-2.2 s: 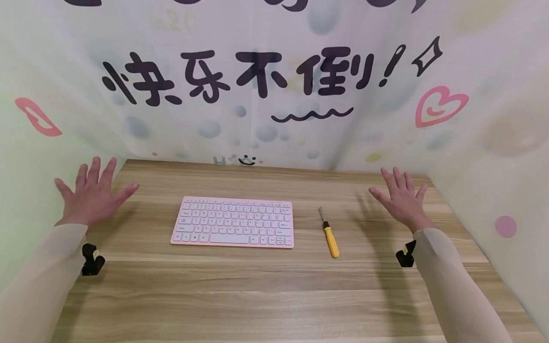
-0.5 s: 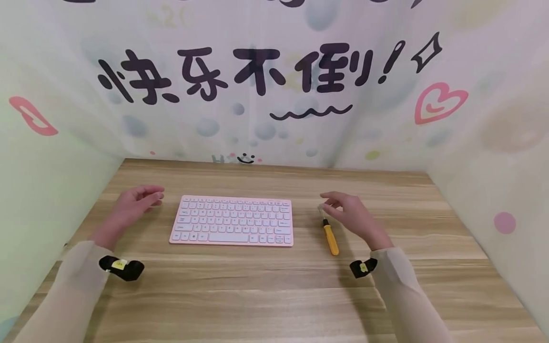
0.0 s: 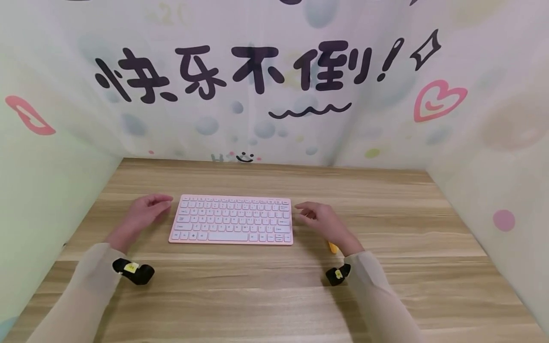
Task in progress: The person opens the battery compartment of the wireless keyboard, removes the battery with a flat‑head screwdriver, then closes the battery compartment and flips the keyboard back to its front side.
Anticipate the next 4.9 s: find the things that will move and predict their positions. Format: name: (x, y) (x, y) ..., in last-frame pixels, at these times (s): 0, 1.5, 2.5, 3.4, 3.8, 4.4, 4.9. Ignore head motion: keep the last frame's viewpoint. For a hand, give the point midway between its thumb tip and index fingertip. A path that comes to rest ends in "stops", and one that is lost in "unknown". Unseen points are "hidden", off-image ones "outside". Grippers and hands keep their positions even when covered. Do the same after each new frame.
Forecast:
pink wireless keyboard: (232, 219) (233, 219) (239, 214) (239, 210) (239, 206) (240, 202) (239, 198)
left hand: (172, 199) (181, 205) (183, 199) (185, 190) (184, 186) (184, 178) (184, 171)
right hand: (295, 213) (287, 212) (293, 205) (296, 203) stops

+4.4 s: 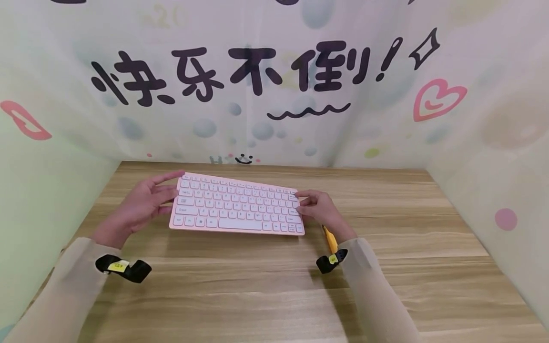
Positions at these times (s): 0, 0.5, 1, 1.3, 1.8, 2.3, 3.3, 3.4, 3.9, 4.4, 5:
pink wireless keyboard: (238, 204) (238, 201) (234, 198) (231, 196) (227, 192) (225, 192) (218, 183) (217, 182) (215, 178) (222, 168) (233, 158)
left hand: (182, 181) (182, 174) (179, 166) (174, 162) (171, 151) (173, 150) (175, 138) (175, 136) (183, 133) (195, 127) (218, 115)
right hand: (295, 202) (294, 201) (289, 201) (286, 201) (281, 204) (267, 206) (227, 219) (225, 218) (220, 216) (233, 202) (246, 192)

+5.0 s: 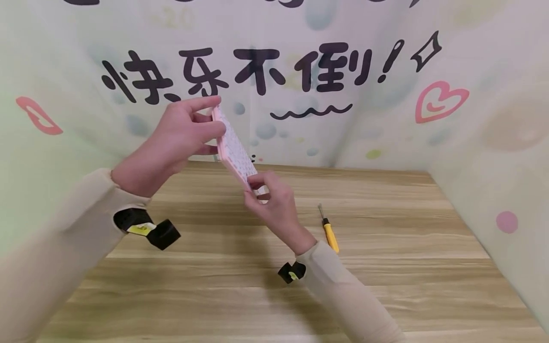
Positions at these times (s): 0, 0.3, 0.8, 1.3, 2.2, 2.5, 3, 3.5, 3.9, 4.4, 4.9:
pink wireless keyboard: (236, 155) (243, 154) (253, 151) (260, 154) (263, 157) (271, 153) (276, 151) stops
pink battery cover: hidden hidden hidden hidden hidden hidden (269, 107) (272, 105) (278, 103) stops
left hand: (222, 113) (234, 112) (248, 104) (263, 102) (276, 106) (276, 119) (276, 144) (251, 168) (236, 180) (229, 189) (230, 189)
right hand: (248, 188) (253, 186) (262, 179) (266, 175) (270, 176) (275, 173) (283, 171) (285, 168) (288, 166) stops

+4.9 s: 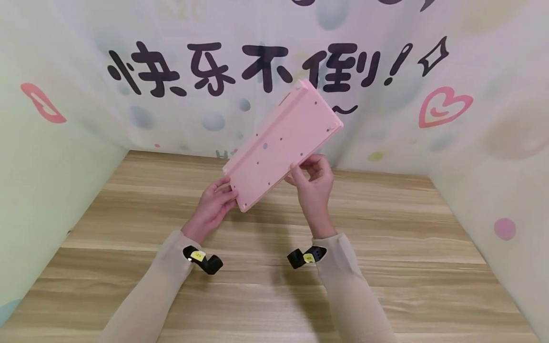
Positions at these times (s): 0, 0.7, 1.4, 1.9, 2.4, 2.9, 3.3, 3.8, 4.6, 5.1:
pink wireless keyboard: (282, 146) (279, 149) (267, 161) (263, 172) (257, 181) (255, 191) (253, 196) (250, 203) (248, 211) (248, 214)
pink battery cover: (287, 97) (285, 101) (280, 116) (282, 129) (286, 144) (288, 158) (288, 168) (287, 181) (287, 193) (286, 197)
left hand: (233, 186) (229, 188) (215, 192) (208, 196) (203, 197) (201, 200) (200, 199) (196, 199) (197, 203) (199, 206)
right hand: (295, 161) (295, 161) (301, 158) (311, 161) (310, 166) (311, 178) (309, 189) (306, 203) (303, 217) (302, 221)

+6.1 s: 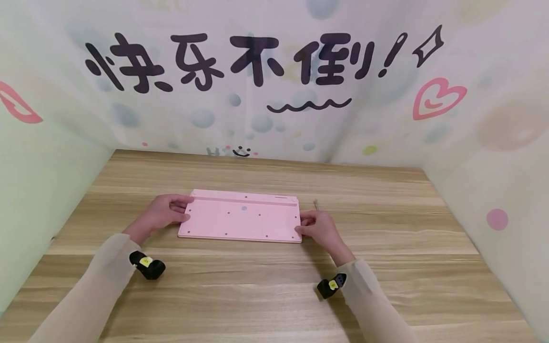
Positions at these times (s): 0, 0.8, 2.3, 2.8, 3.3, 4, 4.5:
left hand: (191, 209) (200, 198) (273, 192) (278, 198) stops

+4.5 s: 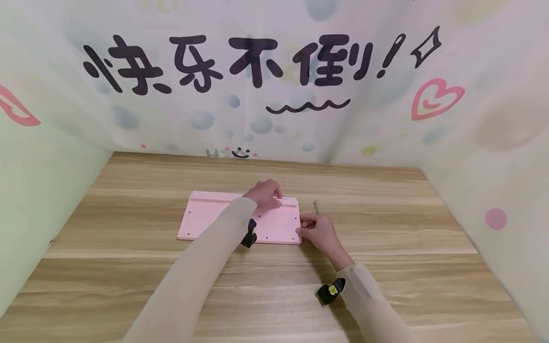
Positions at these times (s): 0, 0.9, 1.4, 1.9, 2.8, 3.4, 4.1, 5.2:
pink battery cover: (284, 199) (284, 199) (283, 199) (284, 198) (275, 192) (268, 190) stops
left hand: (280, 202) (280, 201) (278, 200) (277, 196) (270, 189) (264, 187) stops

